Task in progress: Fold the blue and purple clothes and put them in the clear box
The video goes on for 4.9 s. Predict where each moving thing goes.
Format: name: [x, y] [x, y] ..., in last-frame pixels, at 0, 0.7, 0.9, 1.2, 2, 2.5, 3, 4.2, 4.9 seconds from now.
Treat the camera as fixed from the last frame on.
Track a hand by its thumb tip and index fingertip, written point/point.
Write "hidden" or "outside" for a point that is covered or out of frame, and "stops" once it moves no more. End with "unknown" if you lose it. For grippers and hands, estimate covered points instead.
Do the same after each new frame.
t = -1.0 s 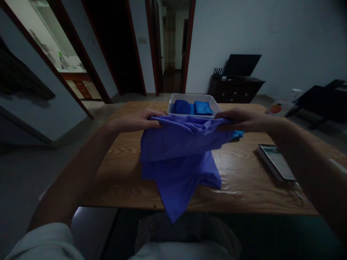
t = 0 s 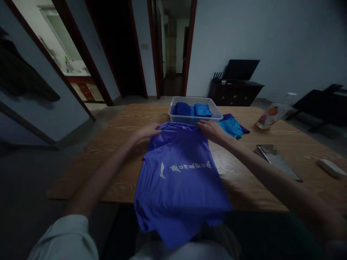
left hand: [162, 131]/[162, 134] [148, 149]/[151, 143] [136, 213]/[135, 219] [140, 220]/[146, 212] [137, 222]/[135, 227] [153, 203]/[157, 197] [154, 206]/[152, 202] [163, 186]/[163, 186] [162, 179]/[159, 177]
right hand: [201, 128]/[196, 128] [184, 224]/[172, 216] outside [189, 231]/[192, 245] [215, 225]/[206, 223] [205, 192]/[191, 191] [189, 216]/[192, 189] [193, 171]/[185, 171] [199, 187]/[198, 183]

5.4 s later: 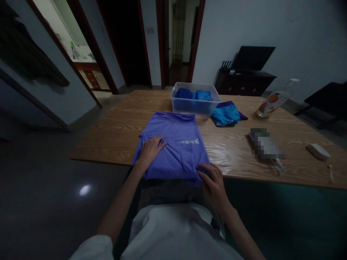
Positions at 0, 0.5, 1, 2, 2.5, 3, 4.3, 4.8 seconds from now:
purple T-shirt with white lettering: [173, 147] [174, 148] [174, 149] [173, 149] [173, 148] [172, 156] [175, 166] [172, 160]
right hand: [202, 178]/[196, 172] [210, 184]/[203, 181] [208, 191]/[202, 184] [185, 146]/[185, 146] [197, 156]/[195, 152] [204, 196]/[204, 179] unknown

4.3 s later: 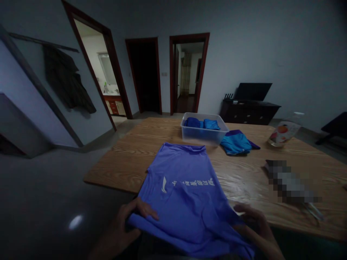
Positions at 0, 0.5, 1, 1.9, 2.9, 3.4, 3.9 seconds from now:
purple T-shirt with white lettering: [187, 199] [183, 191] [182, 170] stops
left hand: [147, 225]/[145, 219] [146, 198]/[143, 196] [165, 147]/[163, 148] [171, 152]/[173, 150] [173, 155]/[172, 149] [172, 154]/[169, 148] [171, 166]/[170, 157]

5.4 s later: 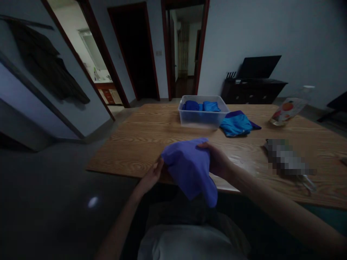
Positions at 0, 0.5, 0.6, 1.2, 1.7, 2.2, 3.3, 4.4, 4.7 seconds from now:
purple T-shirt with white lettering: hidden [195, 144] [197, 132] [198, 164] [200, 158] [198, 158] [200, 173] [194, 166] [195, 167]

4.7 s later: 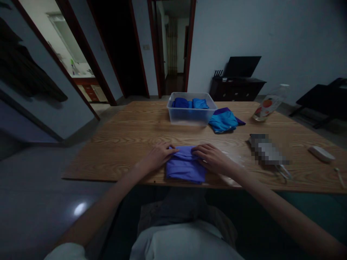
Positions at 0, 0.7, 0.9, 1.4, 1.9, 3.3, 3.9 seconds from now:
purple T-shirt with white lettering: [185, 165] [185, 163] [185, 162] [185, 158] [183, 156] [168, 154] [163, 157]
left hand: [172, 155]/[179, 152] [166, 168]/[178, 162] [171, 182]/[177, 164] [176, 180]/[180, 161] [178, 148]/[179, 139] unknown
right hand: [197, 160]/[191, 156] [202, 172]/[191, 164] [196, 186]/[188, 169] [196, 168]/[190, 165] [191, 179]/[186, 165] [188, 146]/[189, 138] [184, 138]/[185, 136]

